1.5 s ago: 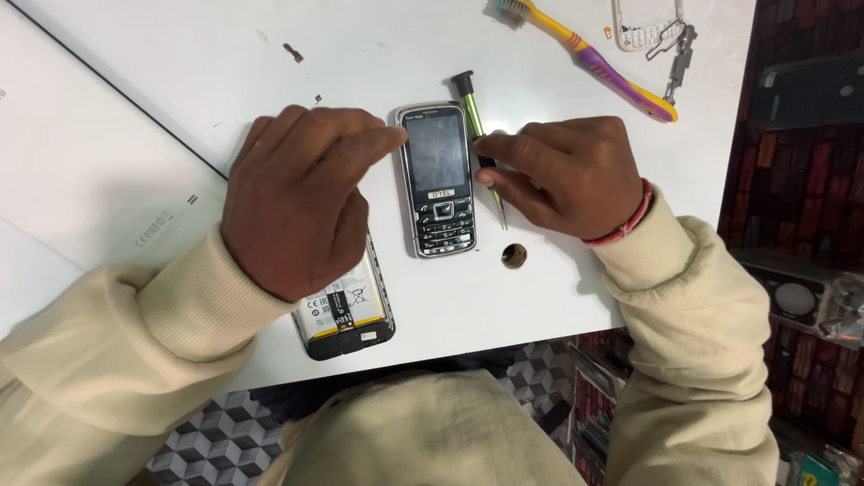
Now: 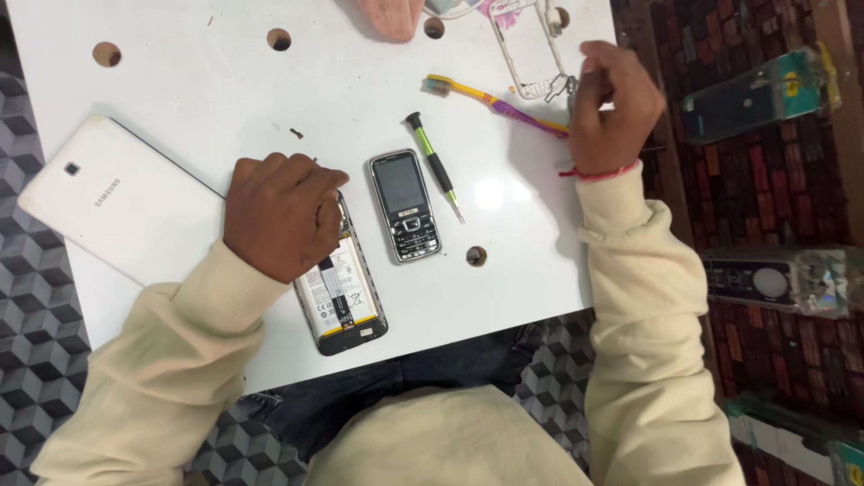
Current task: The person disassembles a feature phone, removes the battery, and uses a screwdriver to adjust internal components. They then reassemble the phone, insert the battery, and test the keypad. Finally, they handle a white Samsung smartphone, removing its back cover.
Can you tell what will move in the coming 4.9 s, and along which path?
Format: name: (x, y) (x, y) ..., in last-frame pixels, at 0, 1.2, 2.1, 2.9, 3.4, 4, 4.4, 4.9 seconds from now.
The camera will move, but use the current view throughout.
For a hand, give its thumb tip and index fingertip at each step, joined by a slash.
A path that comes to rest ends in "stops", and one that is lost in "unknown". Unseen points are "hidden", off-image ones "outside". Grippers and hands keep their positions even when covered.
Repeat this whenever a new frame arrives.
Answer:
black and silver keypad phone: (404, 205) (404, 205) (404, 205) (404, 205) (396, 200) (383, 190) (377, 182) (374, 117)
green and black screwdriver: (433, 162) (433, 162) (433, 162) (433, 162) (433, 162) (433, 162) (393, 149) (402, 127)
white Samsung back cover: (128, 203) (128, 203) (128, 203) (128, 203) (128, 203) (189, 225) (192, 229) (204, 243)
white USB cable: (456, 14) (458, 4) outside outside (460, 2) stops
left hand: (327, 198)/(341, 183) (327, 189)/(336, 175) (329, 187)/(342, 167) (352, 209)/(359, 187) (280, 167)/(249, 131) (161, 151)/(91, 120) (186, 164)/(82, 126) (210, 176)/(88, 149)
right hand: (596, 64)/(584, 49) (538, 18)/(548, 20) (545, 11)/(565, 6) (551, 3)/(566, 4) (406, 166)/(418, 120) (383, 209)/(378, 150) (393, 256)/(368, 196) (387, 182)/(386, 119)

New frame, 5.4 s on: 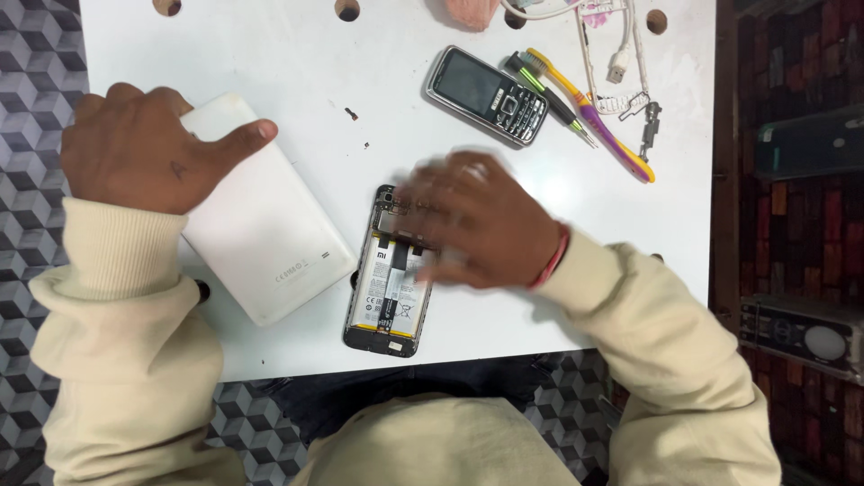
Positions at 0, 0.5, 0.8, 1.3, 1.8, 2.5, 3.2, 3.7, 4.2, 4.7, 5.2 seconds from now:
black and silver keypad phone: (486, 96) (486, 96) (486, 96) (495, 67) (478, 74) stops
opened Mi smartphone with exposed battery: (391, 273) (400, 179) (399, 125) (381, 77) stops
white Samsung back cover: (251, 212) (252, 196) (261, 202) (315, 238) (353, 250) (419, 228) (382, 236) (405, 236) (437, 216) (433, 203) (339, 294)
Samsung tablet body with blue circuit board: hidden (241, 290) (244, 290) (269, 312) (286, 324) (301, 281) (301, 281) (301, 281) (340, 275) (350, 267) (384, 250)
left hand: (270, 140)/(175, 132) (252, 115)/(166, 100) (259, 113)/(173, 96) (342, 150)/(278, 131) (382, 152)/(349, 138) (336, 113)/(349, 120) (289, 171)/(348, 97) (296, 176)/(351, 108) (309, 161)/(316, 108) (320, 163)/(336, 137) (312, 168)/(335, 85)
right hand: (410, 278)/(395, 212) (419, 228)/(406, 177) (417, 215)/(413, 182) (479, 130)/(481, 124) (432, 190)/(439, 151) (473, 202)/(474, 117) (443, 213)/(446, 142) (467, 197)/(477, 138) (492, 169)/(500, 108) (497, 185)/(491, 150) (418, 303)/(380, 212)

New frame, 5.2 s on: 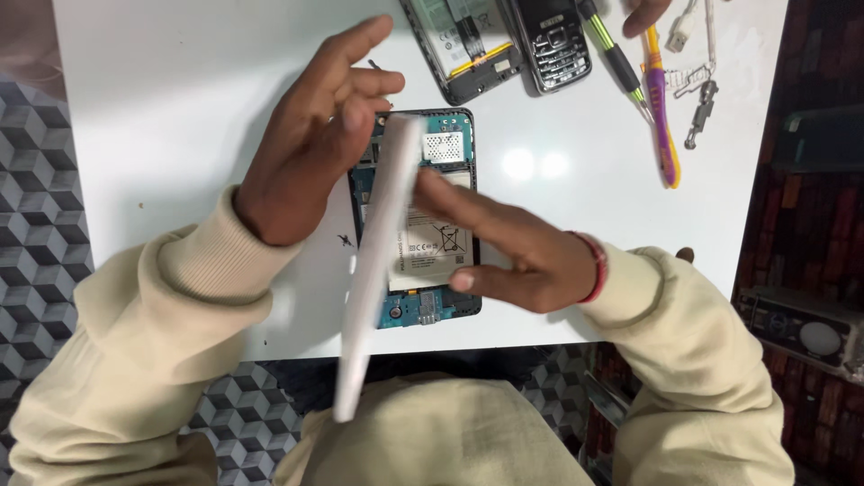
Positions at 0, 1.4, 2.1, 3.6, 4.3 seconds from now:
white Samsung back cover: (377, 263) (383, 282) (437, 277) (446, 276) (446, 276)
Samsung tablet body with blue circuit board: (421, 219) (421, 244) (394, 185) (378, 194) (377, 193)
left hand: (359, 121)/(377, 30) (381, 112)/(391, 148) (348, 168)/(391, 121) (373, 231)/(370, 218) (366, 223)/(364, 211)
right hand: (451, 277)/(422, 177) (403, 217)/(404, 188) (392, 216)/(408, 177) (384, 230)/(412, 176) (382, 232)/(412, 180)

